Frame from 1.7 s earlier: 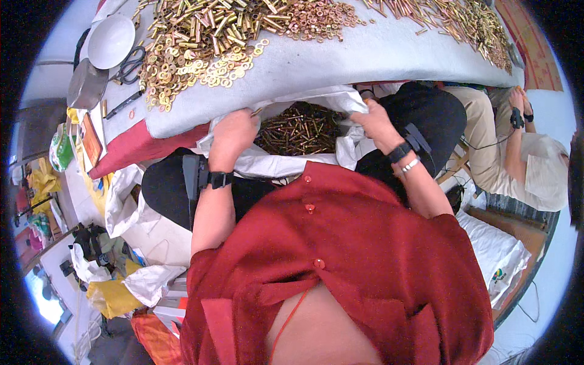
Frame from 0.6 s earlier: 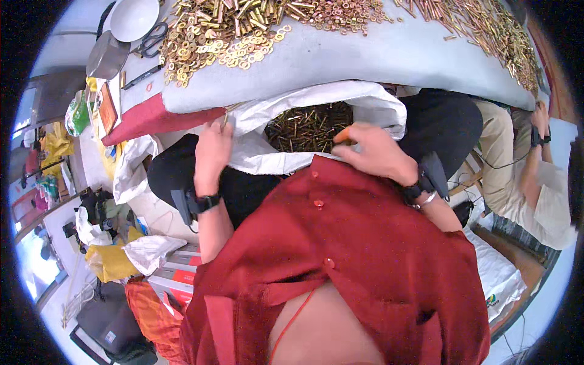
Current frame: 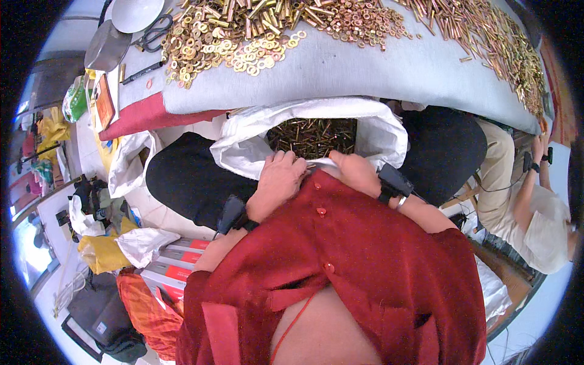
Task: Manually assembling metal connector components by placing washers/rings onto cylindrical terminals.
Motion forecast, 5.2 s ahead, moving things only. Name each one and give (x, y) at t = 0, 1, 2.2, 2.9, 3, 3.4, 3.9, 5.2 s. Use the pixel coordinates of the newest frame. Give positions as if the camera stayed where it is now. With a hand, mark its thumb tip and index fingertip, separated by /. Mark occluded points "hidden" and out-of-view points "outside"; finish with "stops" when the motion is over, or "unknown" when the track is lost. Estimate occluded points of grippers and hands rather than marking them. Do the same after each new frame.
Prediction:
white woven sack of bolts: (310, 137) (317, 147) (318, 135) (311, 121) (306, 123) (310, 125) (305, 108) (307, 122)
brass-coloured sleeve bolt: hidden (298, 143) (303, 119) hidden hidden hidden hidden hidden
left hand: (303, 173)/(297, 167) (297, 155)/(285, 151) (301, 130)/(293, 128) (327, 143)/(322, 141) (325, 144)/(321, 141) (326, 166)/(319, 163) (344, 121)/(343, 120) (341, 151)/(347, 147)
right hand: (327, 166)/(335, 161) (333, 152)/(343, 155) (336, 128)/(337, 95) (335, 128)/(335, 105) (323, 128)/(318, 108) (312, 112)/(303, 82) (329, 99)/(319, 74) (332, 123)/(331, 111)

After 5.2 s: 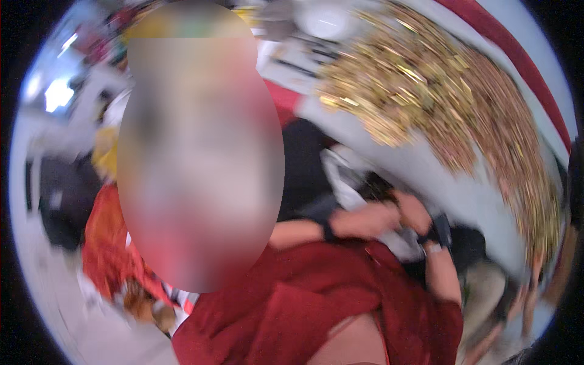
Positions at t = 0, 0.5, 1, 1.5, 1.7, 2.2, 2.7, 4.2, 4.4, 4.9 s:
white woven sack of bolts: (370, 193) (374, 207) stops
brass-coloured sleeve bolt: hidden (379, 135) (387, 95) (387, 101) (397, 124) (410, 155) (406, 137) (417, 164) (408, 159) (408, 165)
left hand: (385, 228)/(389, 228) (389, 140)/(391, 147) (393, 102)/(394, 103) (386, 104)/(389, 109) (400, 125)/(400, 130) (413, 160)/(411, 162) (403, 138)/(403, 142) (413, 165)/(411, 165) (406, 159)/(403, 161) (406, 164)/(404, 166)
right hand: (386, 205)/(389, 196) (379, 225)/(390, 209) (408, 180)/(413, 178) (399, 128)/(403, 120) (416, 136)/(422, 131) (426, 158)/(429, 149) (414, 144)/(418, 141) (447, 177)/(450, 177) (444, 173)/(448, 175) (422, 166)/(423, 169)

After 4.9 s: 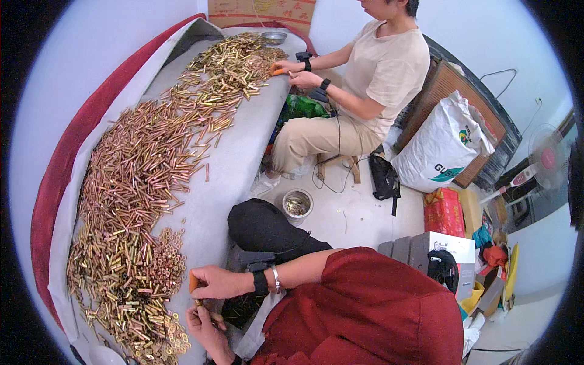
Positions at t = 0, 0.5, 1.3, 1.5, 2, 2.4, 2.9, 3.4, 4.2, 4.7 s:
left hand: (198, 307)/(200, 307) (198, 307)/(199, 306) (205, 301)/(204, 300) (207, 303)/(207, 304) (199, 303)/(200, 300) (187, 311)/(190, 306) (221, 309)/(222, 301) (182, 313)/(185, 305) (189, 315)/(196, 310) (182, 318)/(185, 316)
right hand: (194, 295)/(196, 289) (196, 301)/(195, 294) (203, 299)/(203, 291) (201, 300)/(202, 290) (194, 295)/(191, 290) (187, 272)/(182, 292) (172, 289)/(171, 280) (172, 287)/(164, 279) (190, 306)/(185, 301) (188, 304)/(187, 299)

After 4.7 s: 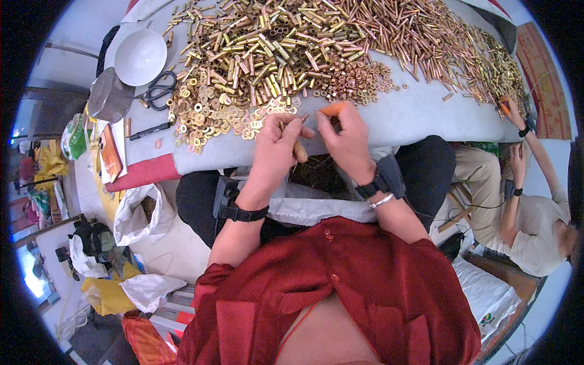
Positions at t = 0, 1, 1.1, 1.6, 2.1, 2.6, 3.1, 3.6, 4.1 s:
brass-coloured sleeve bolt: (303, 120) (321, 125) (324, 125) (330, 129) (326, 129) (331, 127) (321, 117) (342, 176) hidden
left hand: (296, 119)/(298, 121) (319, 125)/(319, 126) (323, 126)/(322, 128) (327, 133)/(325, 131) (324, 131)/(322, 129) (331, 128)/(331, 130) (316, 118)/(320, 121) (340, 165)/(342, 166) (316, 126)/(323, 119)
right hand: (317, 119)/(324, 116) (354, 115)/(361, 112) (350, 121)/(354, 119) (342, 130)/(340, 123) (333, 126)/(344, 125) (342, 125)/(340, 120) (369, 111)/(330, 111) (337, 87)/(338, 82) (345, 112)/(335, 99)

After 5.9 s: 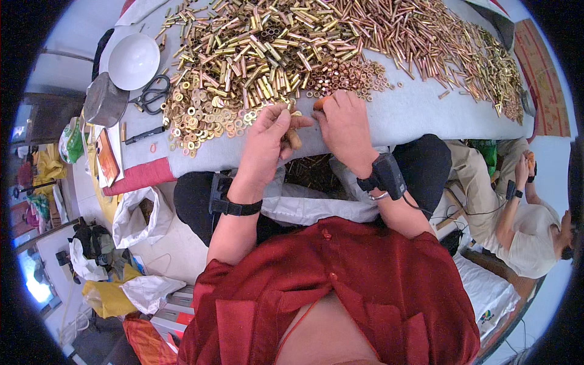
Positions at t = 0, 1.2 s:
brass-coloured sleeve bolt: (289, 108) (320, 127)
left hand: (284, 108)/(294, 112) (317, 129)/(318, 128)
right hand: (321, 113)/(324, 106) (343, 117)/(354, 108)

